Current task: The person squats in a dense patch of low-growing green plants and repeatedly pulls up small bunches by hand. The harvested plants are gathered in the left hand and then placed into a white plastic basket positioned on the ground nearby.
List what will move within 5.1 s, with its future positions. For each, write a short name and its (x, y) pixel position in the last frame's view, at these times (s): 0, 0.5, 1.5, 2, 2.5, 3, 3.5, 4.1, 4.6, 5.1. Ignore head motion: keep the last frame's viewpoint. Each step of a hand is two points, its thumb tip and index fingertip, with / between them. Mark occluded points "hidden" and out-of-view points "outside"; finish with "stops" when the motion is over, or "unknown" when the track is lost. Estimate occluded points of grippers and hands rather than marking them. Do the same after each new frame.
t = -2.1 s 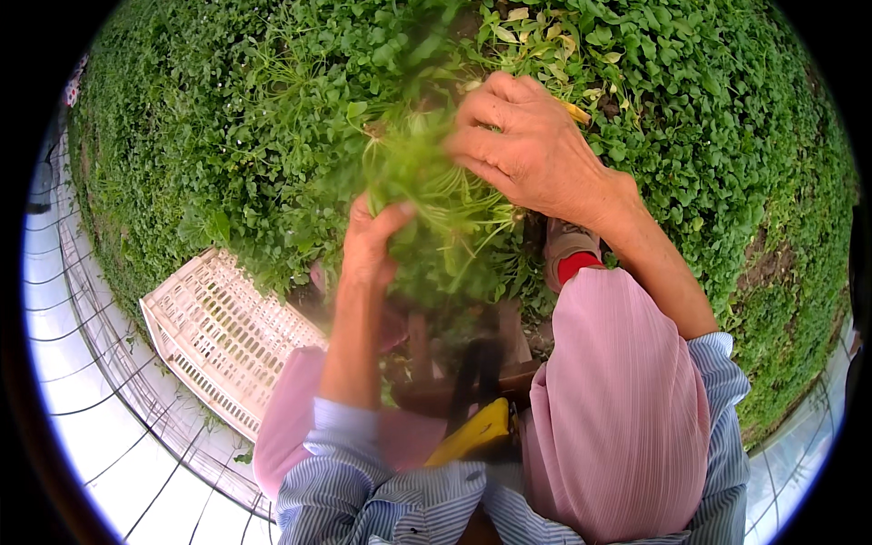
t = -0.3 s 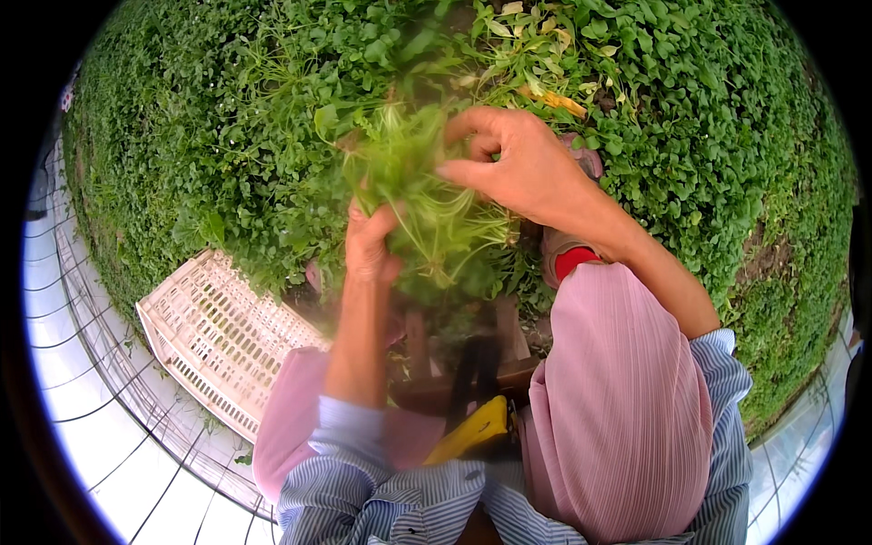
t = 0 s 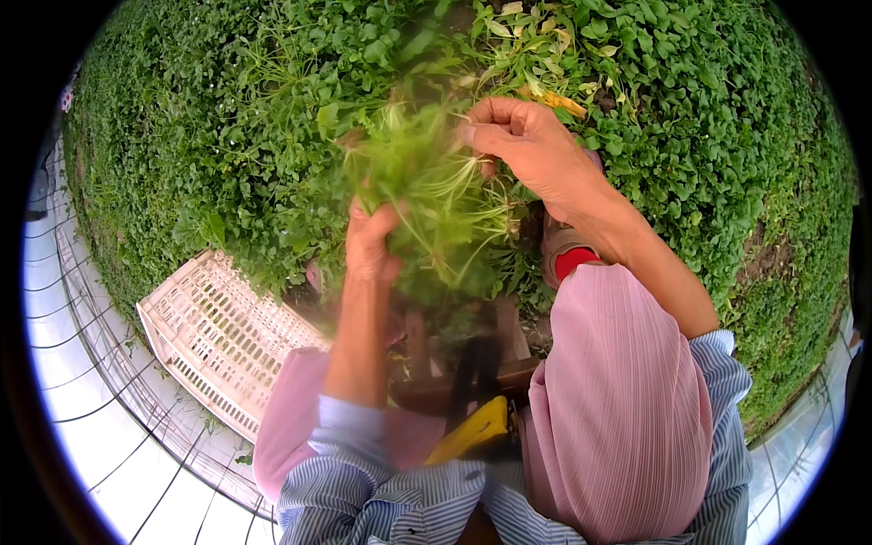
bunch of leafy greens with roots: (425, 184) (432, 188) (415, 185) (434, 192) (429, 216) (415, 208) (416, 196) (397, 181) (388, 183) (390, 184)
left hand: (403, 208)/(394, 166) (407, 211)/(402, 169) (418, 212)/(417, 178) (415, 216)/(417, 188) (404, 239)/(420, 204) (378, 239)/(396, 194) (383, 228)/(393, 188) (375, 230)/(406, 203) (372, 232)/(398, 212) (380, 240)/(402, 222)
right hand: (463, 137)/(463, 146) (497, 93)/(507, 89) (434, 174)/(442, 153) (478, 100)/(482, 97) (504, 109)/(505, 105) (482, 179)/(462, 164) (473, 141)/(472, 127) (477, 162)/(474, 147) (509, 112)/(509, 101) (505, 115)/(507, 119)

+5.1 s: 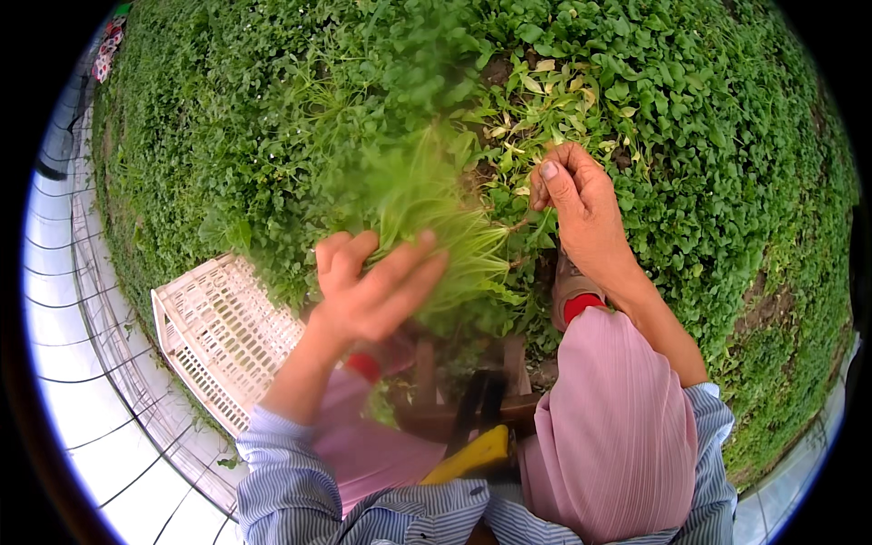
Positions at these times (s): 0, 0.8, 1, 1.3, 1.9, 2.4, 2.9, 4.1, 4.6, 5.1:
bunch of leafy greens with roots: (429, 221) (442, 227) (442, 225) (444, 225) (443, 229) (438, 229) (445, 228) (379, 193) (383, 184) (419, 191)
left hand: (414, 269)/(438, 256) (436, 285)/(454, 284) (434, 286)/(455, 282) (436, 288)/(456, 278) (439, 284)/(454, 278) (440, 290)/(458, 285) (433, 283)/(449, 268) (350, 217)/(358, 204) (370, 224)/(366, 178) (407, 235)/(411, 177)
right hand: (534, 172)/(535, 175) (521, 182)/(518, 187) (548, 159)/(549, 174) (498, 206)/(501, 197) (559, 149)/(549, 157) (485, 238)/(489, 228) (515, 186)/(514, 185) (553, 148)/(540, 138) (532, 169)/(525, 150) (467, 207)/(467, 192)

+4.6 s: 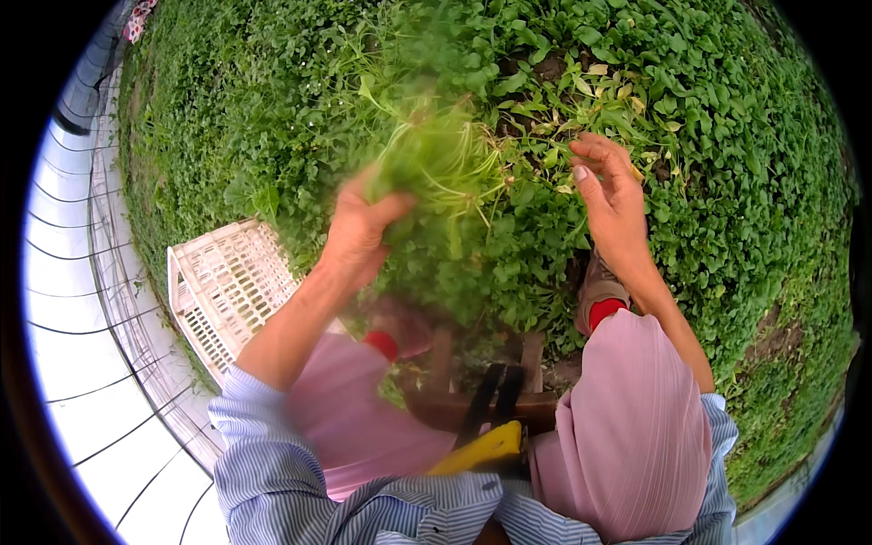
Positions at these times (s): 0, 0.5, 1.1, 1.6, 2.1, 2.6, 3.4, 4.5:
bunch of leafy greens with roots: (429, 163) (467, 175) (468, 174) (440, 189) (432, 190) (438, 193) (445, 196) (447, 164)
left hand: (412, 202)/(412, 157) (451, 217)/(459, 160) (451, 220)/(456, 174) (398, 193)/(405, 191) (376, 196)/(405, 193) (400, 184)/(443, 177) (394, 193)/(427, 189) (391, 170)/(409, 151)
right hand: (579, 168)/(573, 149) (517, 196)/(519, 181) (553, 169)/(560, 164) (577, 157)/(578, 143) (515, 227)/(518, 211) (528, 208)/(527, 186) (568, 152)/(571, 157) (623, 187)/(630, 176)

